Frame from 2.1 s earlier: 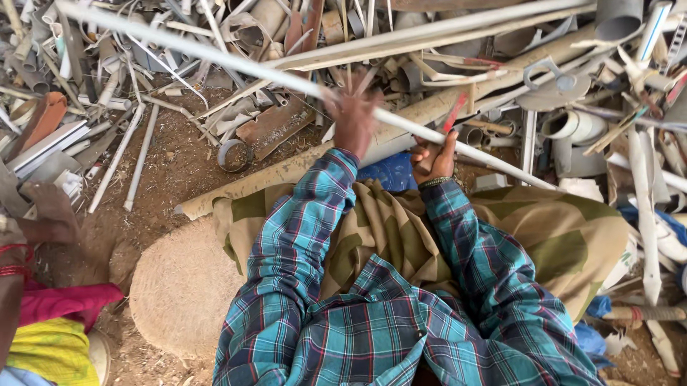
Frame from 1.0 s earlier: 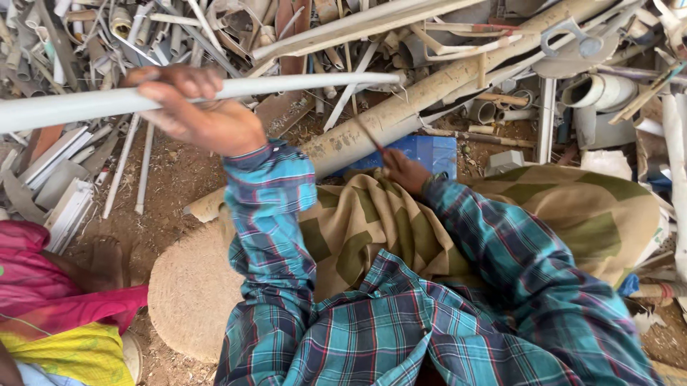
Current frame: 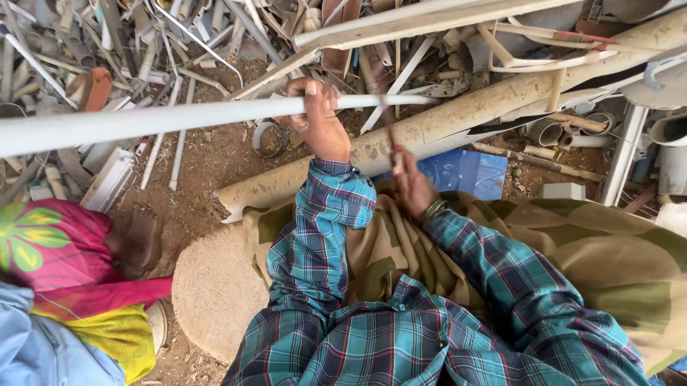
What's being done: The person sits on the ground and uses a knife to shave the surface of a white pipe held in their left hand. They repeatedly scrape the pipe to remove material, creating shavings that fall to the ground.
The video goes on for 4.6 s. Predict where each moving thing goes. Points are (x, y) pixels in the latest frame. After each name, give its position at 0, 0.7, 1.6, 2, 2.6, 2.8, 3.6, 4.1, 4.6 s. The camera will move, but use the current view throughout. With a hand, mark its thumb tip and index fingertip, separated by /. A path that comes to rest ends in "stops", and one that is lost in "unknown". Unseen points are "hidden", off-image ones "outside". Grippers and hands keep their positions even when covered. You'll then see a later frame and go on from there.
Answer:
long white pipe: (279, 107) (289, 117) (291, 115) (291, 111) (293, 117) (291, 109) (275, 112) (287, 100) (286, 97)
red-bladed knife: (386, 113) (372, 112) (413, 115) (416, 118) (374, 115) (413, 114) (401, 115) (373, 114) (394, 116)
left hand: (313, 85)/(315, 90) (331, 87)/(341, 89) (342, 98)/(356, 97) (343, 91)/(355, 94) (345, 93)/(356, 97) (336, 86)/(348, 90) (298, 76)/(313, 83) (342, 74)/(315, 42) (337, 76)/(311, 35)
right hand: (400, 155)/(402, 138) (395, 165)/(395, 141) (407, 157)/(408, 144) (408, 161)/(412, 148) (391, 162)/(394, 139) (403, 166)/(410, 152) (393, 166)/(398, 150) (393, 155)/(393, 138) (395, 157)/(398, 142)

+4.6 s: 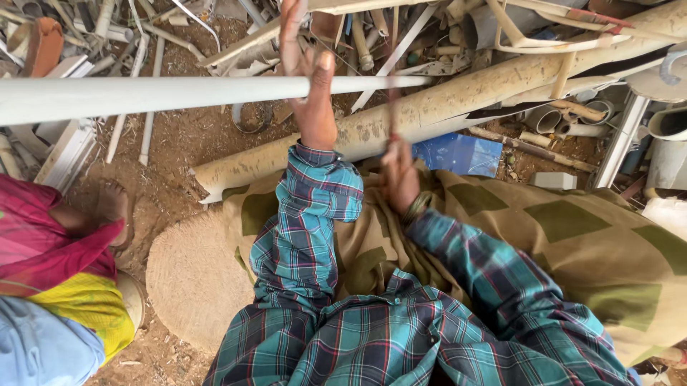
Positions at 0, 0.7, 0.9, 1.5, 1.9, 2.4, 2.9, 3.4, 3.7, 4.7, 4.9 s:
long white pipe: (274, 88) (278, 88) (277, 93) (276, 94) (278, 92) (282, 103) (282, 106) (291, 109) (292, 112) (283, 97) (296, 102)
red-bladed knife: (393, 105) (365, 124) (400, 113) (380, 115) (396, 93) (429, 124) (402, 95) (418, 89) (394, 72) (420, 105) (376, 78)
left hand: (332, 67)/(304, 16) (326, 61)/(313, 26) (323, 58)/(312, 26) (323, 64)/(313, 33) (338, 65)/(315, 32) (348, 64)/(305, 28) (337, 70)/(300, 37) (352, 69)/(310, 35) (352, 68)/(309, 37) (332, 58)/(298, 27) (354, 66)/(322, 37)
right hand: (392, 151)/(396, 134) (386, 162)/(390, 139) (391, 158)/(394, 146) (388, 151)/(392, 127) (397, 131)/(405, 109) (425, 158)/(424, 154) (414, 148)/(410, 132) (418, 124)/(418, 114) (415, 125)/(414, 112) (417, 137)/(418, 135) (404, 136)/(402, 115)

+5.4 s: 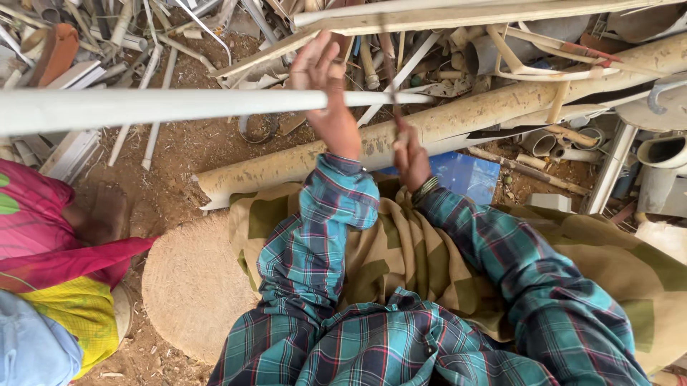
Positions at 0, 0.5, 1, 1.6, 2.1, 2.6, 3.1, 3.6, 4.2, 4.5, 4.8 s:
long white pipe: (288, 101) (281, 98) (281, 87) (280, 84) (285, 89) (274, 80) (277, 79) (275, 78) (276, 78) (278, 79) (285, 71)
red-bladed knife: (393, 91) (415, 105) (425, 108) (382, 80) (376, 95) (411, 114) (402, 109) (371, 99) (399, 120) (361, 105) (388, 97)
right hand: (403, 134)/(407, 115) (411, 131)/(411, 128) (408, 138)/(407, 137) (393, 137)/(394, 122) (388, 144)/(393, 125) (397, 144)/(397, 141) (391, 151)/(392, 145) (379, 154)/(385, 134) (386, 161)/(391, 151) (373, 160)/(383, 136) (380, 155)/(383, 139)

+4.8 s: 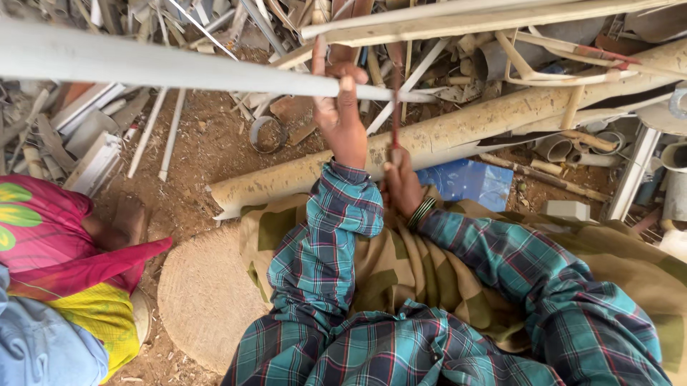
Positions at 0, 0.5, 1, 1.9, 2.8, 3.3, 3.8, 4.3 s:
long white pipe: (294, 84) (287, 86) (289, 89) (288, 89) (316, 56) (324, 50) (327, 49) (316, 53)
red-bladed knife: (396, 107) (368, 116) (401, 120) (416, 126) (413, 118) (390, 92) (392, 93) (407, 105)
left hand: (350, 80)/(318, 48) (334, 78)/(303, 55) (337, 78)/(312, 52) (333, 81)/(317, 58) (356, 80)/(332, 42) (366, 80)/(347, 50) (366, 78)/(353, 53) (360, 77)/(352, 59)

